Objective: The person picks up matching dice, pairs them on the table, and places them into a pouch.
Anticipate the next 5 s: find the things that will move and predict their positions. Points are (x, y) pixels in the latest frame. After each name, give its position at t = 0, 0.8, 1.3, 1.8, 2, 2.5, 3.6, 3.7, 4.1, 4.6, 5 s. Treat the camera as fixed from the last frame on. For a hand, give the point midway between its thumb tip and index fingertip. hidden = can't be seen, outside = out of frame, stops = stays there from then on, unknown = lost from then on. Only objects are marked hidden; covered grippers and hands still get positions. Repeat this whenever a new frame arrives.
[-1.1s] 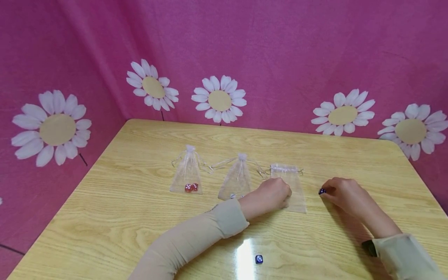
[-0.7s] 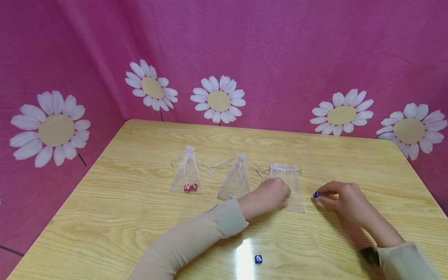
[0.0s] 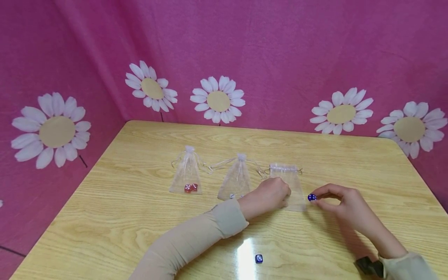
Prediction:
blue die: (312, 198) (294, 221) (281, 242) (273, 257) (271, 258) stops
sheer white drawstring pouch: (289, 187) (289, 187) (289, 187) (289, 187) (289, 187) (289, 187) (288, 194) (288, 195) (289, 192) (287, 186) (283, 173)
left hand: (283, 200) (284, 199) (284, 199) (283, 198) (283, 198) (283, 199) (277, 203) (277, 204) (280, 199) (277, 188) (276, 176)
right hand: (311, 197) (292, 218) (280, 240) (269, 254) (269, 254) (268, 255) (270, 253) (272, 250) (287, 220) (292, 214) (295, 206)

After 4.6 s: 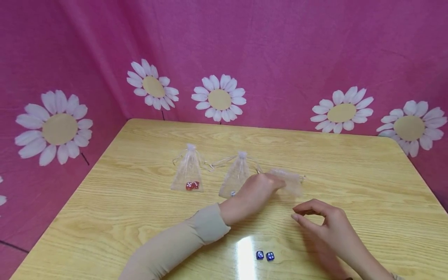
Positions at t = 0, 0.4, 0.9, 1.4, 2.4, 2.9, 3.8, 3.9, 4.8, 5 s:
sheer white drawstring pouch: (288, 184) (284, 171) (279, 176) (283, 190) (284, 196) (281, 196) (271, 207) (271, 208) (262, 208) (261, 207)
left hand: (278, 185) (277, 174) (273, 183) (277, 197) (277, 206) (265, 182) (261, 179) (260, 180) (254, 189) (255, 190)
right hand: (293, 211) (295, 203) (300, 191) (301, 187) (299, 186) (299, 186) (289, 197) (289, 197) (286, 196) (284, 197)

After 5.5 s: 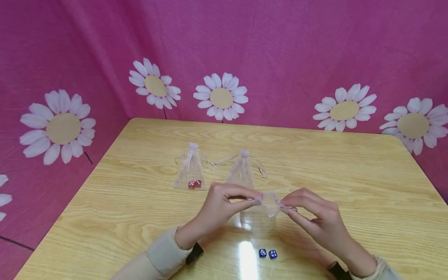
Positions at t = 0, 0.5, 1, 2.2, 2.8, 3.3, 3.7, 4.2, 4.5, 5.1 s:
blue die: (273, 254) (273, 254) (273, 254) (273, 254) (273, 254) (272, 253) (273, 254) (286, 227) (282, 214) (277, 215)
left hand: (261, 198) (260, 208) stops
right hand: (283, 206) (279, 215) (280, 215) (283, 241) (271, 250) (271, 250) (271, 250) (287, 226) (284, 213) (279, 212)

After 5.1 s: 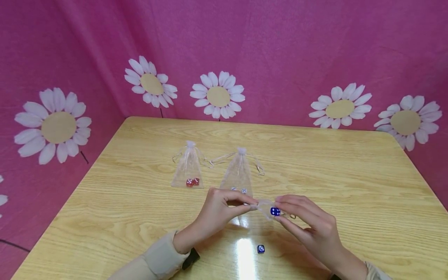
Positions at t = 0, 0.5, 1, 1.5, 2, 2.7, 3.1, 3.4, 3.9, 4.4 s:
blue die: (275, 212) (261, 202) (262, 202) (263, 204) (263, 205) stops
blue die: (260, 249) (260, 249) (260, 249) (260, 249) (260, 249) (260, 248) (259, 250) (258, 255) (282, 224) (276, 212)
right hand: (276, 209) (277, 209) (289, 210) (284, 229) (265, 242) (259, 246) (258, 246) (257, 251) (282, 223) (277, 210)

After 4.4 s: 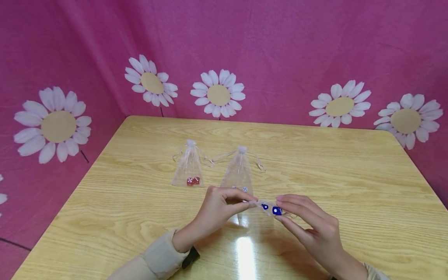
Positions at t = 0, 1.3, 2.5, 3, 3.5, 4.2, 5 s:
blue die: (265, 207) (265, 206) (265, 205) (267, 221) (268, 212) (262, 206) (282, 204)
blue die: (277, 211) (260, 208) (259, 207) (261, 220) (262, 211) (257, 203) (277, 202)
sheer white drawstring pouch: (262, 215) (262, 214) (257, 208) (260, 206) (260, 199) (257, 192) (275, 192)
left hand: (257, 201) (255, 198) (249, 187) (240, 182) (233, 177) (224, 167) (236, 173)
right hand: (279, 209) (277, 206) (284, 203) (290, 197) (297, 192) (308, 185) (329, 180)

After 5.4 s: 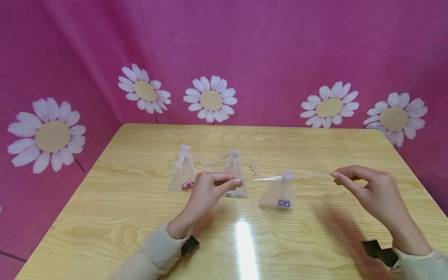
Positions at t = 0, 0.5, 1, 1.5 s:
sheer white drawstring pouch: (280, 193) (286, 189) (284, 183) (282, 181)
left hand: (244, 178) (253, 174) (253, 157) (256, 153)
right hand: (331, 175) (333, 168) (324, 159) (317, 160)

